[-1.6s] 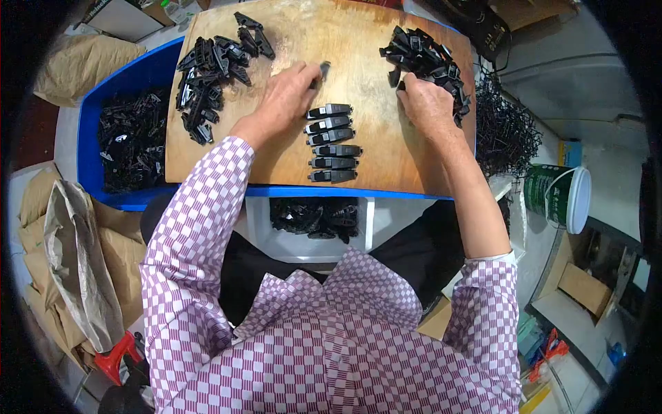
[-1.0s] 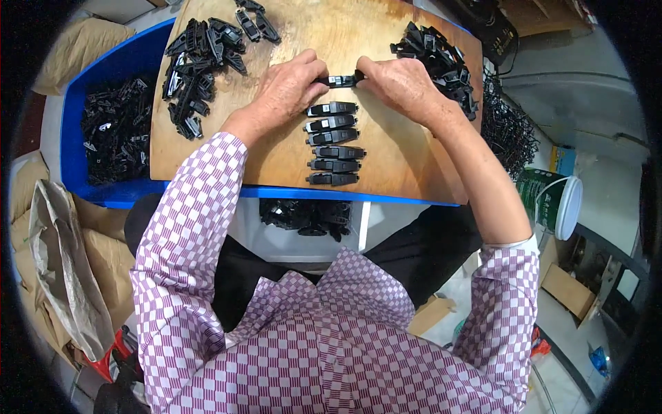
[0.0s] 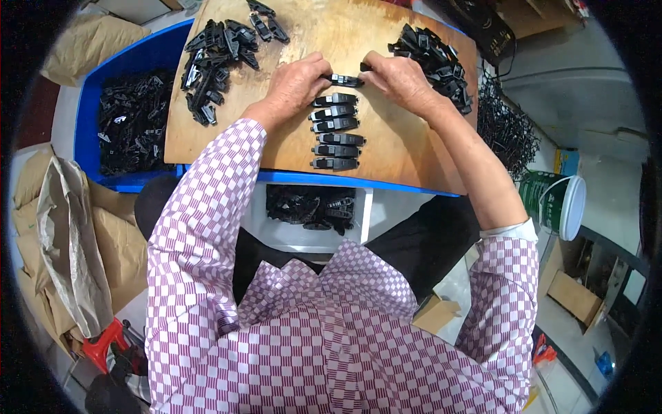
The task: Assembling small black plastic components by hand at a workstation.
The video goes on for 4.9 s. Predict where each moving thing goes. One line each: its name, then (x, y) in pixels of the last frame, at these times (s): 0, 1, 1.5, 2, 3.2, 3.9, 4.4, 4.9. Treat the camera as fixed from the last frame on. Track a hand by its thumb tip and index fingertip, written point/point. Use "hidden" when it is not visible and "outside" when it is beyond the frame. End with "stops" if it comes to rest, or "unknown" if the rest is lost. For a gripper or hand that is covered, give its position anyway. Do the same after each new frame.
small black plastic cap: (365, 67) (361, 81) (351, 82) (360, 84) (362, 84) (353, 83) (355, 80) (375, 88)
right hand: (361, 75)/(372, 68) (364, 87)/(372, 77) (352, 91)/(361, 81) (360, 94)/(370, 84) (366, 93)/(371, 83) (356, 91)/(360, 82) (356, 90)/(357, 82) (374, 95)/(379, 88)

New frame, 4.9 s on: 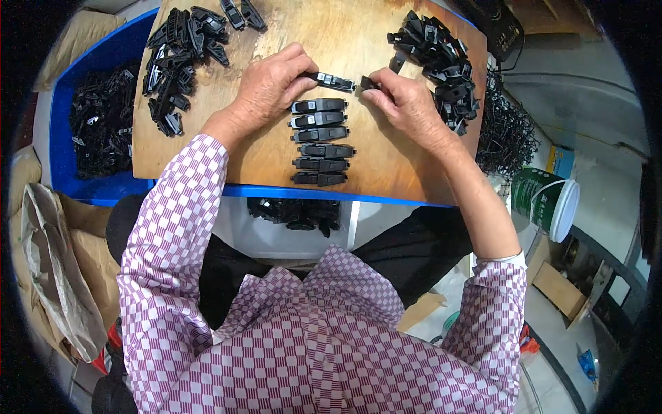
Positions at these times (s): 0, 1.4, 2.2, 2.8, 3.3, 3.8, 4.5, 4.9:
pile of long black plastic parts: (182, 57) (182, 57) (182, 57) (190, 53) (220, 76) (247, 85) stops
small black plastic cap: (368, 84) (334, 71) hidden hidden hidden hidden hidden hidden
left hand: (311, 81)/(310, 71) (310, 76)/(310, 68) (272, 178)/(280, 165) (183, 40)/(172, 28) (221, 55)/(209, 35) (185, 109)/(172, 98) (229, 132)/(217, 120) (236, 107)/(221, 98)
right hand: (366, 93)/(373, 84) (332, 79)/(340, 71) (334, 201)/(320, 191) (222, 16)/outside (227, 50)/(236, 26) (388, 39)/(396, 20) (395, 83)/(396, 66) (375, 94)/(381, 84)

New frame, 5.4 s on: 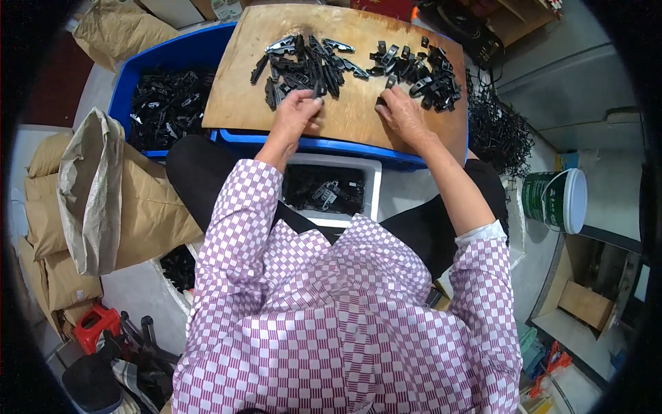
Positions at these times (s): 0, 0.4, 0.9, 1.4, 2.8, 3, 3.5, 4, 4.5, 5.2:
long black plastic clip body: (313, 100) (345, 111) (349, 118) (347, 118) (346, 124) stops
small black plastic cap: (381, 101) (382, 104) (373, 118) (365, 128) hidden hidden hidden hidden hidden hidden
long black plastic clip body: hidden hidden hidden hidden (279, 101) (289, 104) (308, 104) (331, 106) (346, 109) (349, 107)
small black plastic cap: hidden hidden hidden hidden (391, 71) (387, 72) (395, 76) (384, 97) (379, 112) (366, 122)
left hand: (316, 105)/(308, 94) (348, 118)/(339, 99) (336, 119)/(337, 109) (338, 126)/(335, 117) (291, 109)/(283, 101) (301, 111)/(293, 107) (309, 113)/(305, 104) (330, 114)/(330, 105) (332, 119)/(331, 109) (341, 123)/(338, 116)
right hand: (379, 107)/(386, 101) (380, 109)/(387, 102) (371, 124)/(380, 117) (365, 136)/(374, 130) (391, 78)/(395, 71) (388, 79)/(392, 72) (391, 81)/(397, 72) (387, 99)/(386, 92) (383, 115)/(388, 107) (366, 128)/(372, 120)

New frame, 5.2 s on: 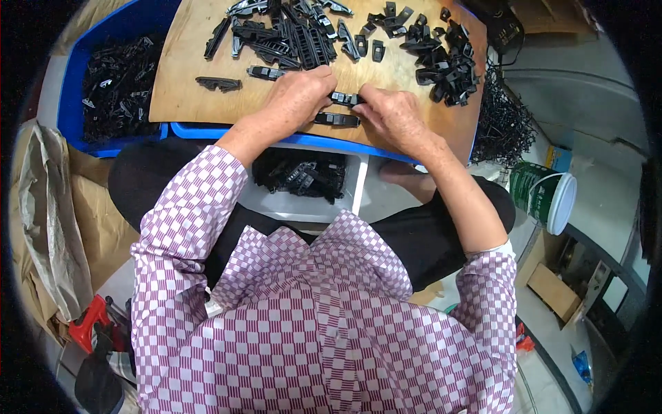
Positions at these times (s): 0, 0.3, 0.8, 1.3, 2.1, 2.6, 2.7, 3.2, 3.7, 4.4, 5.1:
long black plastic clip body: (342, 98) (345, 114) (341, 118) (341, 118) (341, 118) (341, 118) (341, 118) hidden hidden hidden hidden
long black plastic clip body: (267, 73) (267, 73) (309, 84) (336, 97) (340, 94) (334, 94) (338, 90) hidden hidden hidden hidden
small black plastic cap: (378, 50) (378, 50) (386, 61) (381, 79) (360, 96) hidden hidden hidden hidden hidden hidden
long black plastic clip body: (219, 84) (219, 84) (219, 84) (219, 84) (219, 84) (219, 84) (219, 84) (219, 84) (303, 95) (337, 100) (341, 105)
small black plastic cap: hidden hidden hidden hidden hidden hidden hidden (424, 62) (410, 64) (394, 61) (373, 92)
left hand: (326, 99)/(323, 90) (327, 106)/(328, 93) (304, 80)/(306, 68) (323, 89)/(321, 79) (326, 98)/(322, 89) (323, 92)/(320, 84) (321, 88)/(319, 80) (299, 114)/(300, 100) (286, 87)/(291, 74) (316, 100)/(314, 87) (315, 107)/(313, 95)
right hand: (357, 107)/(365, 97) (358, 72)/(369, 63) (381, 61)/(378, 51) (384, 79)/(386, 69) (365, 103)/(370, 94) (345, 98)/(353, 89) (337, 92)/(346, 84) (435, 73)/(431, 66) (416, 73)/(419, 69) (389, 69)/(393, 55) (378, 101)/(379, 87)

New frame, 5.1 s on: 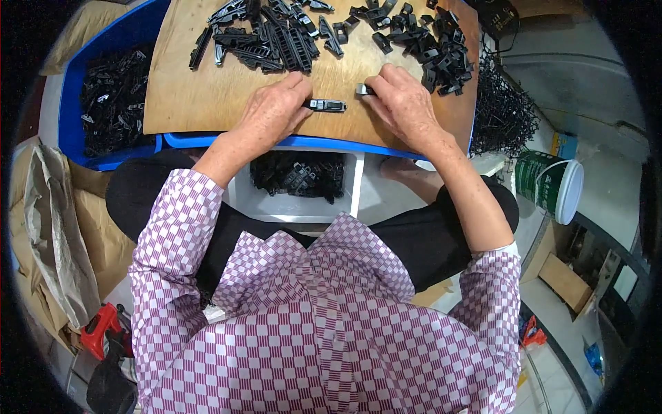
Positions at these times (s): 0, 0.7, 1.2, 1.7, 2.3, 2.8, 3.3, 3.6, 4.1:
long black plastic clip body: (325, 106) (317, 105) (324, 114) (324, 114) (324, 114) (324, 114) (324, 114) (320, 142) hidden
small black plastic cap: (364, 90) (330, 108) hidden hidden hidden hidden hidden hidden hidden
long black plastic clip body: (330, 37) (330, 37) (338, 44) (332, 68) (325, 99) (329, 100) (324, 101) (322, 126) hidden
small black plastic cap: (382, 42) (382, 42) (379, 32) (378, 71) (382, 82) (348, 98) (336, 103) hidden hidden
left hand: (306, 109)/(303, 97) (310, 114)/(306, 104) (325, 49)/(330, 38) (341, 106)/(351, 99) (309, 101)/(304, 91) (317, 103)/(310, 95) (313, 106)/(308, 99) (308, 118)/(309, 104) (299, 64)/(311, 46)
right hand: (370, 98)/(370, 84) (334, 118)/(341, 109) (372, 52)/(374, 40) (374, 67)/(375, 59) (388, 88)/(391, 78) (354, 108)/(358, 97) (340, 114)/(347, 105) (337, 122)/(341, 111) (354, 50)/(354, 40)

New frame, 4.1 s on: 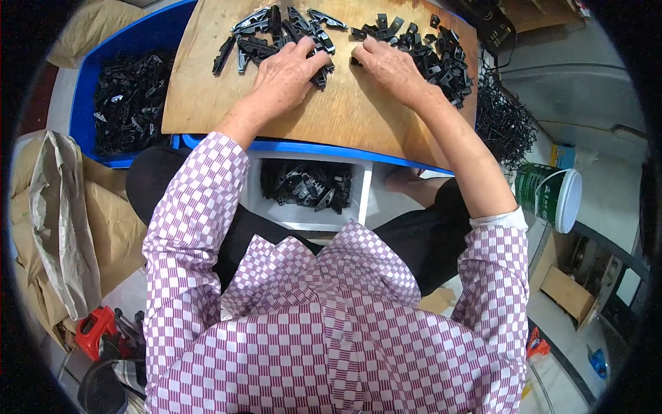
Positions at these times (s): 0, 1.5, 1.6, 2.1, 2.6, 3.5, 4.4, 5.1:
long black plastic clip body: (320, 70) (333, 113) stops
small black plastic cap: (356, 59) (354, 111) (353, 114) hidden hidden hidden hidden hidden
long black plastic clip body: hidden hidden hidden (299, 63) (316, 73) (336, 90) (355, 112) (348, 110)
small black plastic cap: hidden hidden hidden hidden (398, 92) (373, 103) (374, 117) (356, 111)
left hand: (311, 79)/(323, 62) (317, 119)/(316, 109) (317, 119)/(316, 109) (320, 110)/(315, 99) (311, 82)/(309, 68) (330, 88)/(343, 75) (339, 110)/(335, 100) (340, 113)/(335, 103)
right hand: (361, 67)/(361, 58) (358, 119)/(366, 112) (357, 122)/(366, 115) (376, 106)/(390, 98) (401, 99)/(404, 87) (376, 112)/(382, 101) (378, 125)/(385, 118) (362, 120)/(373, 113)

